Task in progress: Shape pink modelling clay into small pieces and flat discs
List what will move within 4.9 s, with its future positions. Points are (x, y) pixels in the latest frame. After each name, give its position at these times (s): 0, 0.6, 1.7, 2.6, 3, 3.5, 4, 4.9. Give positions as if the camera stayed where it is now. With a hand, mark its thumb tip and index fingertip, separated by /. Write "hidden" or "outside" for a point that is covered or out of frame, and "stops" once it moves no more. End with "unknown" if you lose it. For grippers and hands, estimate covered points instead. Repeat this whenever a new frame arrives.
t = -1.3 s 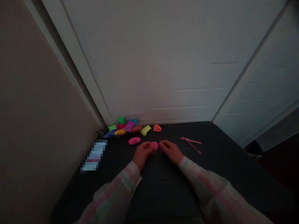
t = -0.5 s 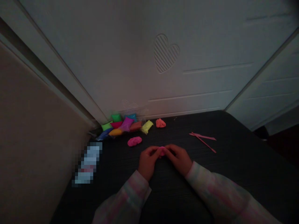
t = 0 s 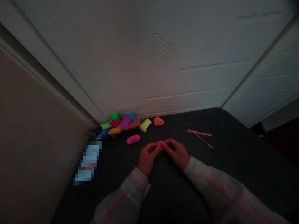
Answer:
pink clay disc: (161, 145) (161, 147) (161, 146) (161, 150) (162, 152) (161, 148) (161, 149) (160, 146)

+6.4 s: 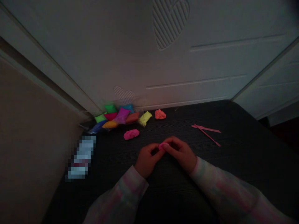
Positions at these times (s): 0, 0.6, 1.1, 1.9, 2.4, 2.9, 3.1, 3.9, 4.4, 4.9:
left hand: (165, 150)/(166, 151) (165, 151)/(166, 150) (163, 148)/(163, 148) (161, 146)/(163, 148) (163, 149)/(164, 149) (164, 148)/(166, 150) (161, 147)/(164, 148) (161, 146)/(163, 153) (157, 146)/(159, 139) (147, 142)/(146, 130)
right hand: (163, 146)/(162, 147) (163, 148)/(163, 148) (163, 147)/(162, 147) (163, 148)/(163, 150) (164, 147)/(163, 148) (164, 146)/(166, 148) (165, 144)/(164, 147) (165, 145)/(163, 148) (165, 147)/(164, 140) (166, 149)/(163, 141)

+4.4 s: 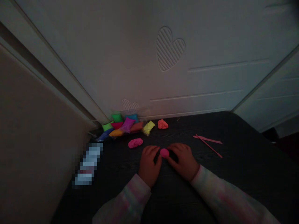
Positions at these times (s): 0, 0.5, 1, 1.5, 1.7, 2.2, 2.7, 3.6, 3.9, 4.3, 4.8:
large pink clay lump: (135, 143) (135, 143) (140, 145) (157, 168) (160, 169) (162, 170) (162, 171) (159, 174) (158, 174) (151, 175) (131, 147)
small pink clay strip: hidden hidden hidden hidden hidden hidden hidden hidden (172, 171) (196, 137) (184, 152)
left hand: (160, 156)/(162, 148) (151, 151)/(150, 139) (142, 148)/(142, 141) (163, 166)/(163, 160) (163, 168)/(164, 164) (165, 165)/(164, 163) (165, 164)/(165, 163) (163, 169)/(163, 167) (166, 170)/(163, 171) (158, 168)/(155, 170) (135, 144)/(135, 142)
right hand: (168, 157)/(166, 150) (169, 159)/(166, 151) (169, 154)/(168, 147) (165, 174)/(158, 164) (165, 175)/(159, 163) (167, 173)/(162, 164) (167, 165)/(166, 160) (165, 176)/(164, 171) (166, 176)/(166, 174) (191, 140)/(195, 139) (184, 147)/(183, 144)

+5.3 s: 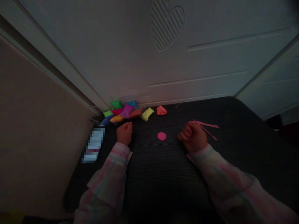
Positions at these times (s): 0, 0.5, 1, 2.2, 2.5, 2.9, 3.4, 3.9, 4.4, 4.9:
small pink clay strip: (177, 130) (175, 127) (175, 133) (182, 132) (184, 132) (182, 136) (179, 142) (163, 143) (162, 142) (161, 142)
left hand: (131, 123)/(131, 131) (138, 125)/(138, 123) (141, 129)/(139, 120) (136, 128)/(137, 124) (138, 129)/(139, 123) (139, 130)/(139, 123) (166, 153)/(166, 139) (166, 149)/(166, 139) (163, 145)/(166, 141) (164, 143)/(166, 143)
right hand: (187, 122)/(192, 133) (175, 126)/(173, 123) (175, 127)/(172, 128) (175, 128)/(181, 131) (174, 129)/(184, 132) (170, 135)/(180, 141) (168, 139)/(178, 144) (165, 144)/(165, 145) (165, 146)/(165, 144) (162, 152)/(163, 143)

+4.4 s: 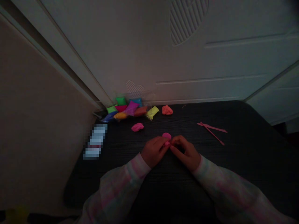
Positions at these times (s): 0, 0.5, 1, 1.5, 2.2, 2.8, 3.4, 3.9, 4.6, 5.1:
left hand: (169, 146)/(171, 143) (170, 145)/(172, 144) (173, 145)/(169, 140) (175, 148)/(174, 144) (174, 150)/(176, 153) (176, 152)/(175, 150) (170, 144)/(172, 147) (171, 143)/(171, 140) (171, 146)/(166, 138) (168, 142)/(168, 138)
right hand: (171, 148)/(171, 146) (167, 153)/(169, 144) (167, 150)/(168, 141) (170, 148)/(166, 144) (168, 152)/(164, 145) (169, 151)/(163, 145) (171, 149)/(167, 141) (172, 147)/(171, 143) (169, 149)/(166, 142) (172, 146)/(169, 144)

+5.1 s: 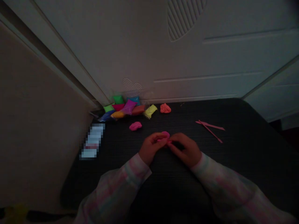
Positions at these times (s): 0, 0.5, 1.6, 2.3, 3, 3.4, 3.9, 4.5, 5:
small pink clay strip: (164, 141) (165, 140) (166, 143) hidden hidden (148, 132) stops
tiny pink clay bit: hidden hidden (182, 128) (177, 131) (175, 136) (179, 128) stops
left hand: (167, 141)/(167, 137) (168, 143)/(169, 140) (167, 143)/(165, 142) (151, 132)/(154, 127) (152, 132)/(154, 127) (163, 143)/(170, 136) (170, 152)/(171, 136) (173, 154)/(171, 135) (172, 153)/(170, 135)
right hand: (170, 145)/(168, 143) (170, 143)/(169, 138) (183, 126)/(184, 123) (176, 133)/(179, 131) (174, 137)/(180, 137) (181, 130)/(174, 127) (180, 128)/(178, 126) (179, 130)/(178, 128) (177, 130)/(178, 128)

